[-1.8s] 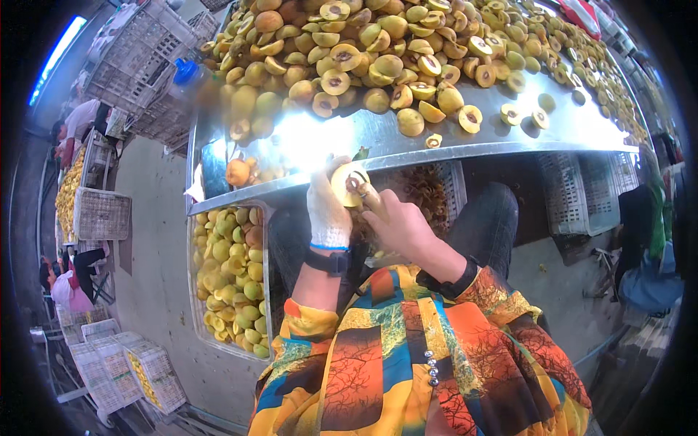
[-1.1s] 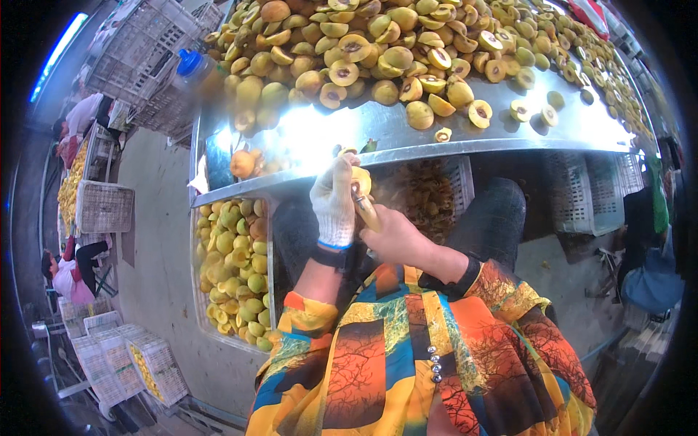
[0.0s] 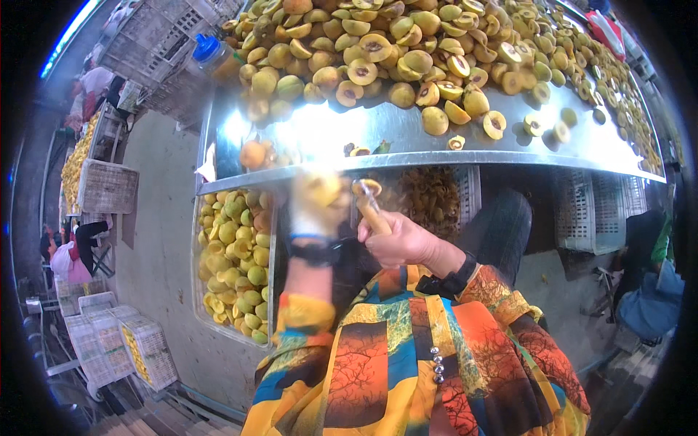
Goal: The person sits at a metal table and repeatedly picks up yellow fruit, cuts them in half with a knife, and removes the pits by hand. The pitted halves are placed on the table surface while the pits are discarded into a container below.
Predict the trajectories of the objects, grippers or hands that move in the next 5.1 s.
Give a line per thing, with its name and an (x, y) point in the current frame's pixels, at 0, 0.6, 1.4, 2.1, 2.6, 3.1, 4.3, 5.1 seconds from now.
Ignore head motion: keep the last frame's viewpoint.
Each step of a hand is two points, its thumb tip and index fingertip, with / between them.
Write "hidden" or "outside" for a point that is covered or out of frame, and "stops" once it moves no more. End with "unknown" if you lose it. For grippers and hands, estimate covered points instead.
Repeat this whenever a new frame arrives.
wooden-handled pitting knife: (371, 211) (381, 212) (394, 159) (380, 184) (368, 193) (369, 193) (370, 213) (419, 171)
yellow peach half: (348, 93) (348, 93) (366, 173) (369, 170) (360, 177) (365, 174) (261, 200) hidden
left hand: (320, 170)/(333, 171) (340, 95)/(332, 85) (340, 149)/(370, 151) (346, 157)/(362, 149) (344, 155)/(355, 157) (347, 154)/(362, 155) (245, 180)/(260, 183) (367, 115)/(362, 104)
right hand: (368, 246)/(364, 238) (383, 234)/(392, 222) (381, 176)/(391, 163) (378, 209)/(395, 202) (378, 218)/(387, 213) (376, 222)/(382, 212) (376, 248)/(370, 241) (406, 184)/(417, 178)

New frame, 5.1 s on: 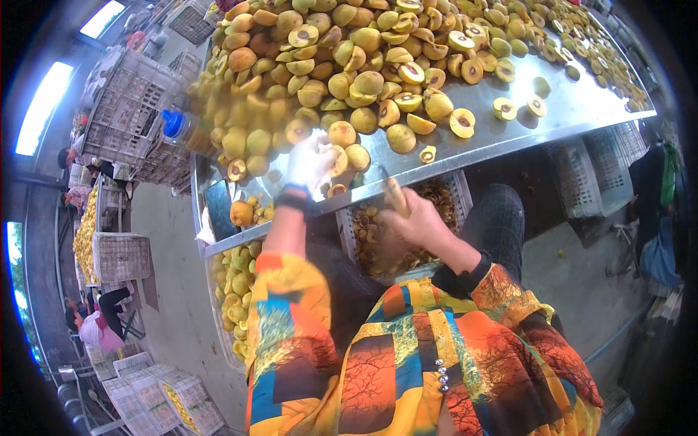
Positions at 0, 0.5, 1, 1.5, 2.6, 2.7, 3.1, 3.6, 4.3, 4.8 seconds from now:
wooden-handled pitting knife: (395, 194) (361, 190) (364, 222) (371, 245) hidden hidden hidden (369, 204) (360, 210) (361, 235)
yellow peach half: (336, 160) (347, 224) (346, 215) (354, 224) hidden hidden hidden hidden hidden hidden
yellow peach half: (357, 157) (357, 157) (357, 157) (357, 157) (357, 157) (354, 161) (343, 181) (351, 209) (335, 208) (347, 218)
left hand: (334, 151)/(328, 141) (328, 193)/(351, 195) (315, 202)/(335, 192) (344, 199)/(359, 203) (352, 155)/(337, 152) (379, 150)/(361, 143) (321, 178)/(336, 162) (324, 189)/(352, 184) (293, 201)/(323, 188) (318, 193)/(345, 191)
right hand: (384, 212)/(395, 201) (357, 216)/(369, 193) (372, 244)/(386, 235) (374, 258)/(378, 249) (392, 243)/(379, 229) (397, 242)/(385, 226) (382, 232)/(375, 215) (373, 230)/(382, 207) (359, 235)/(377, 229) (369, 257)/(379, 247)

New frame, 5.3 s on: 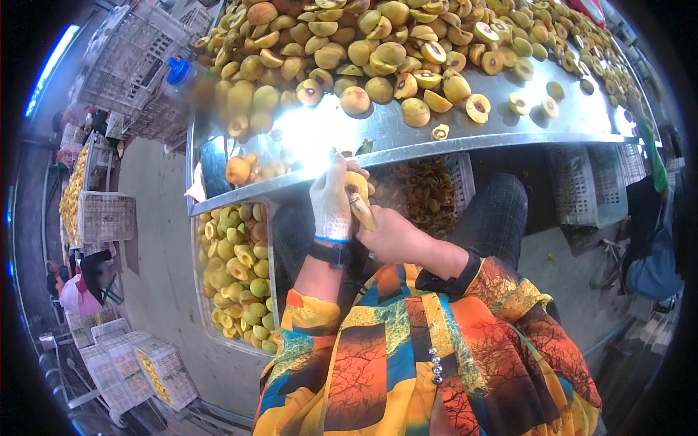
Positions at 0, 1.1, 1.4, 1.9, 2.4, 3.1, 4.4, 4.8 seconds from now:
wooden-handled pitting knife: (361, 209) (378, 219) (405, 197) (373, 177) (372, 191) (371, 203) (365, 207) (382, 223)
blushed yellow peach half: (354, 100) (354, 100) (351, 96) (358, 166) (365, 174) (367, 176) (361, 180) hidden
left hand: (335, 155)/(356, 164) (344, 106)/(333, 96) (366, 106)/(363, 92) (324, 147)/(344, 144) (337, 141)/(362, 152) (354, 149)/(366, 158) (341, 153)/(359, 159) (224, 231)/(215, 231)
right hand: (362, 235)/(363, 227) (387, 236)/(390, 222) (407, 217)/(418, 206) (379, 199)/(390, 193) (383, 216)/(389, 208) (370, 225)/(373, 222) (365, 238)/(365, 233) (389, 235)/(389, 221)

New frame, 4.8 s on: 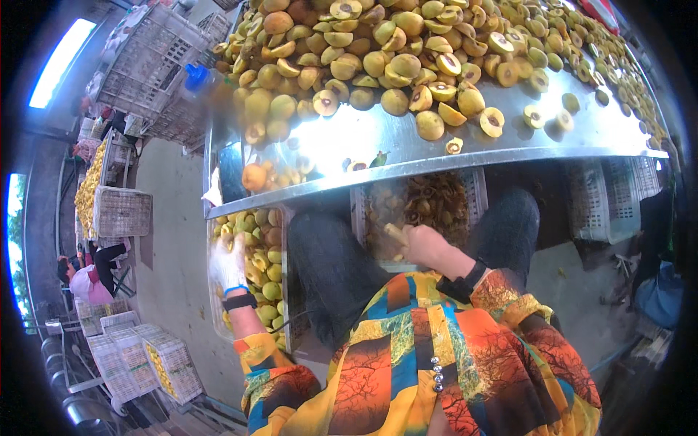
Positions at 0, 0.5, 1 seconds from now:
wooden-handled pitting knife: (395, 233) (406, 222) (394, 169)
yellow peach half: (325, 102) (342, 136) (364, 180)
left hand: (240, 233)/(231, 233) (330, 101)/(319, 98) (344, 170)/(355, 157)
right hand: (402, 246)/(402, 232) (411, 242)/(421, 231) (371, 184)/(375, 178)

